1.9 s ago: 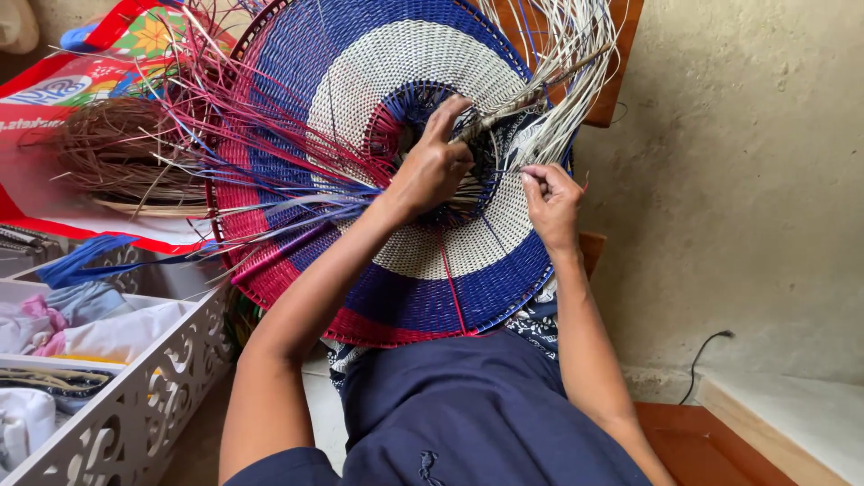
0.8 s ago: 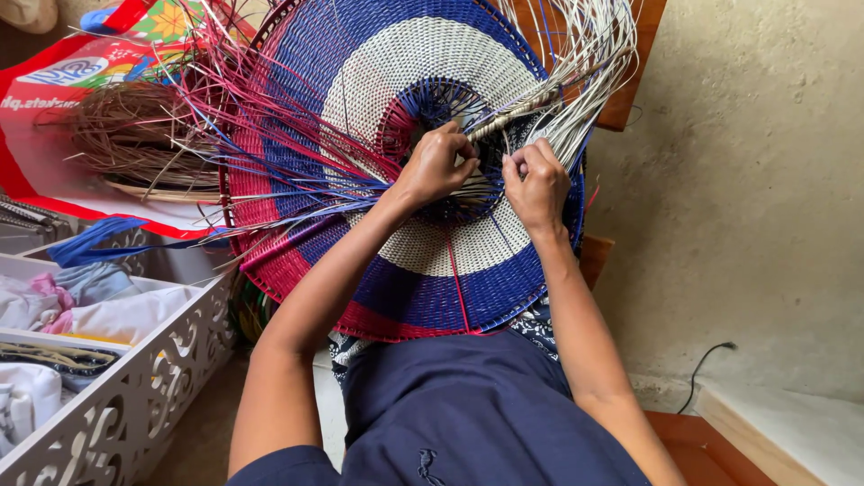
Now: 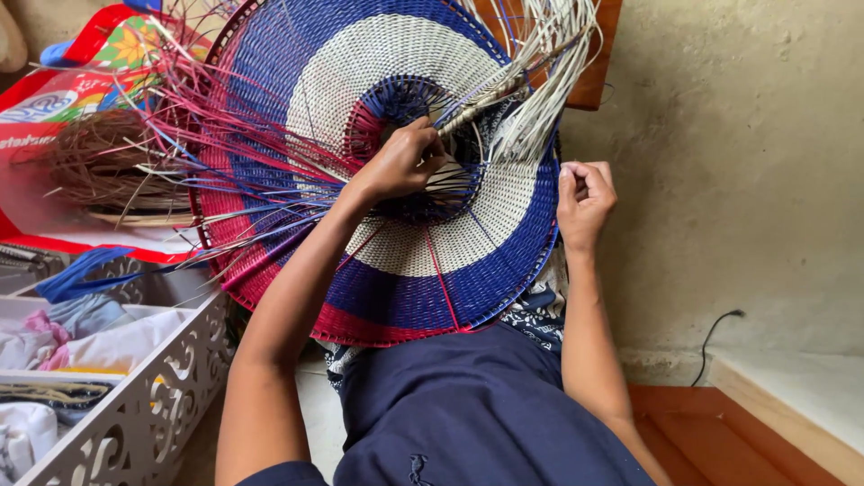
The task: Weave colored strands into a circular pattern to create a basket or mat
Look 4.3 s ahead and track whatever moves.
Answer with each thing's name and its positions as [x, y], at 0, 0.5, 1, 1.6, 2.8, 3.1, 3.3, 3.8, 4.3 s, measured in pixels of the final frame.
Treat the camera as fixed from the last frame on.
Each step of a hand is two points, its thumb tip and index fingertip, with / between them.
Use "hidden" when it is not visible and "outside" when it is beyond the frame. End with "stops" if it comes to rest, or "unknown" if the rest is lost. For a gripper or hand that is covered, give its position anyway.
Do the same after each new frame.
round blue, cream and red woven mat: [378, 159] [378, 154] [380, 154] [389, 150] [382, 145] [378, 140] [377, 143] [375, 142] [378, 134]
straw-wrapped stick: [489, 97] [502, 98] [488, 108] [496, 104] [475, 84] stops
bunch of cream weaving strands: [531, 121] [531, 121] [531, 121] [531, 121] [531, 121] [538, 109] [537, 106] [534, 102] [539, 94]
left hand: [444, 164]/[439, 156] [463, 161]/[455, 155] [476, 170]/[466, 165] [380, 158]/[381, 155] [496, 148]/[483, 139] [489, 162]/[490, 159] [492, 159]/[493, 156] [486, 146]/[485, 158] [489, 153]/[488, 156]
right hand: [565, 170]/[564, 167] [555, 176]/[561, 164] [554, 178]/[562, 160] [557, 177]/[566, 158] [564, 159]/[573, 143] [506, 144]/[500, 139] [503, 147]/[498, 139] [477, 156]/[481, 155] [489, 145]/[495, 139]

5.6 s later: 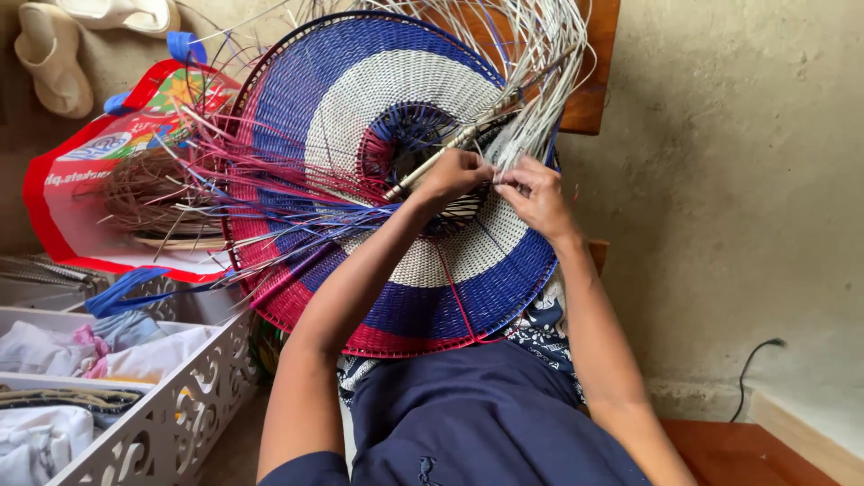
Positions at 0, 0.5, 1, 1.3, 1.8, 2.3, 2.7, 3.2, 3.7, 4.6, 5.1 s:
bunch of cream weaving strands: [527, 132] [532, 114] [528, 122] [528, 124] [529, 118] [526, 121] [526, 118] [525, 121] [531, 121] stops
right hand: [495, 186]/[497, 182] [501, 143]/[507, 143] [498, 160]/[501, 150] [498, 179]/[507, 180] [505, 147]/[507, 148] [502, 177]/[503, 172] [507, 154]/[510, 154] [503, 160]/[506, 155] [503, 163]/[508, 164] [508, 182]/[513, 184] [482, 168]/[511, 173]

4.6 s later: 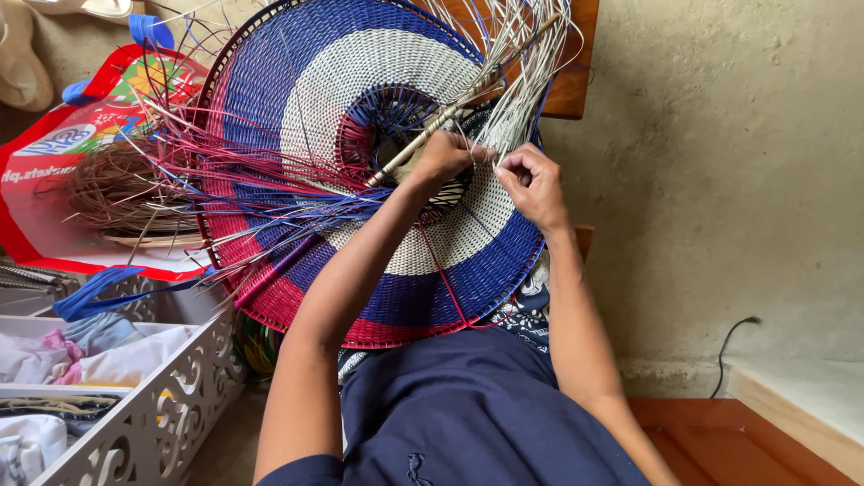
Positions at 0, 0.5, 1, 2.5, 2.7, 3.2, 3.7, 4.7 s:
round blue, cream and red woven mat: [375, 167] [373, 169] [372, 174] [383, 194] [387, 182] [387, 176] [379, 168] [381, 166]
bunch of cream weaving strands: [512, 115] [512, 113] [514, 108] [497, 179] [501, 166] [506, 148] [515, 141] [527, 123]
left hand: [493, 157]/[485, 158] [488, 158]/[483, 158] [490, 159]/[482, 158] [162, 290]/[106, 295] [233, 201]/[121, 214] [506, 86]/[499, 99] outside [504, 159]/[490, 150]
right hand: [494, 169]/[499, 170] [467, 154]/[496, 159] [492, 145]/[487, 149] [411, 318]/[404, 305] [406, 322]/[397, 305] [405, 320]/[400, 310] [404, 321]/[405, 312] [411, 321]/[407, 309]

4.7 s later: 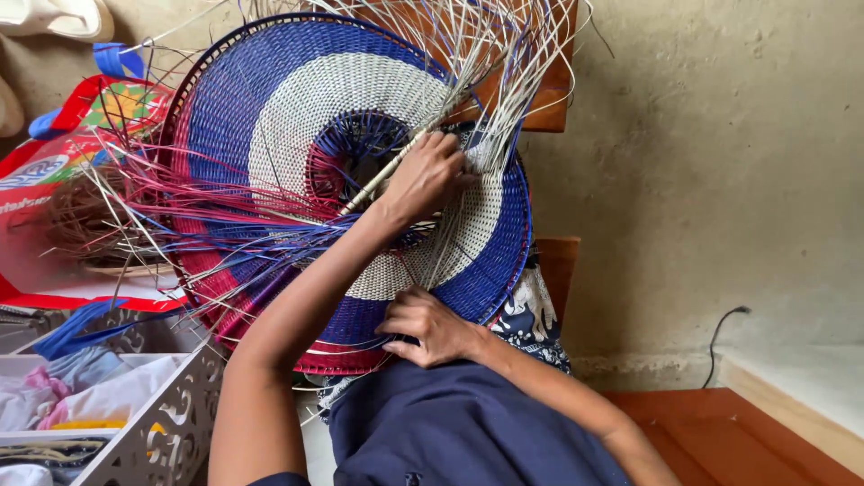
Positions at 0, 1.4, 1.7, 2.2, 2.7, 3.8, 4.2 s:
right hand: [383, 349]/[380, 334] [494, 169]/[489, 160] [470, 168]/[476, 154] [460, 171]/[458, 169] [458, 167]/[466, 166] [465, 163]/[470, 156] [477, 172]/[477, 173]

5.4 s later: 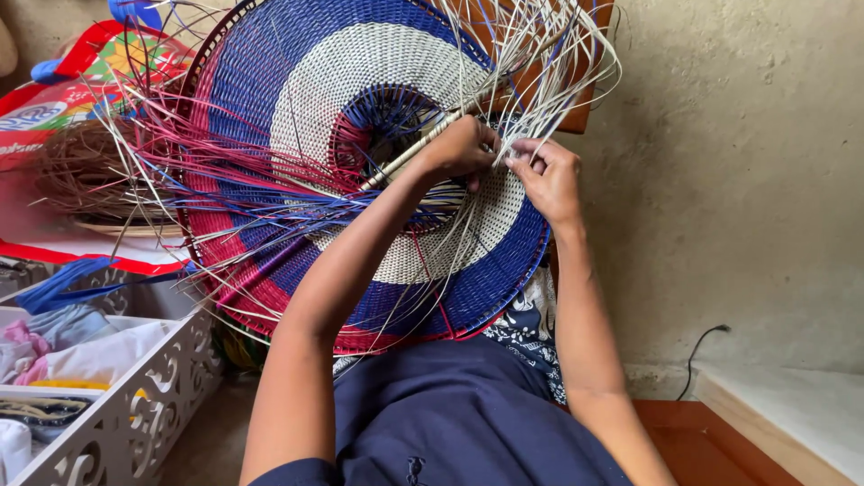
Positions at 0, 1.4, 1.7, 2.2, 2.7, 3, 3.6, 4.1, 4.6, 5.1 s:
round blue, cream and red woven mat: [366, 166] [367, 169] [365, 167] [367, 167] [368, 167] [370, 170] [369, 177] [373, 211] [375, 194] [377, 184]
bunch of cream weaving strands: [532, 124] [528, 130] [532, 127] [533, 127] [530, 120] [534, 127] [587, 166] [564, 159] [512, 213] [495, 195]
left hand: [497, 163]/[505, 167] [503, 161]/[503, 162] [504, 173]/[507, 171] [508, 157]/[506, 159] [506, 160]/[504, 163] [507, 157]/[500, 161] [510, 164]/[499, 166] [592, 202]/[594, 213] [625, 8]/[543, 59] [164, 296]/[160, 311]
right hand: [508, 161]/[513, 146] [544, 151]/[540, 139] [523, 163]/[514, 155] [529, 155]/[521, 149] [516, 139]/[518, 142] [500, 181]/[508, 152] outside/[819, 206] [507, 269]/[492, 282] [424, 381]/[419, 384] [514, 201]/[507, 183]

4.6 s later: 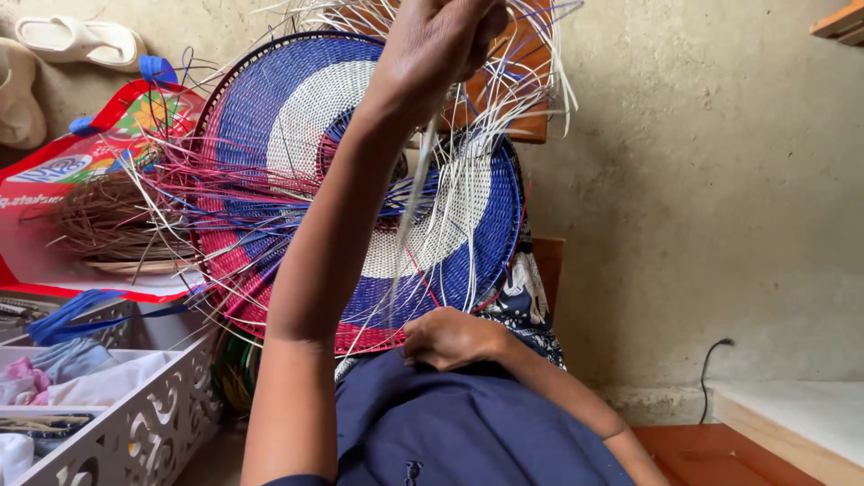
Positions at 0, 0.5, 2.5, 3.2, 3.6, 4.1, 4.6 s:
round blue, cream and red woven mat: [359, 192] [361, 184] [349, 163] [355, 178] [352, 182] stops
bunch of cream weaving strands: [466, 169] [461, 181] [449, 108] [498, 132] [495, 134] stops
left hand: outside/[455, 23] [175, 287]/[170, 307] [475, 218]/[444, 164] [473, 162]/[468, 155] [476, 171]/[479, 139] [476, 160]/[473, 163] [478, 159]/[475, 161]
right hand: [416, 359]/[412, 365] [479, 188]/[472, 174] outside [511, 131]/[513, 137] [506, 148]/[502, 153] [496, 146]/[497, 141] [478, 162]/[480, 157]

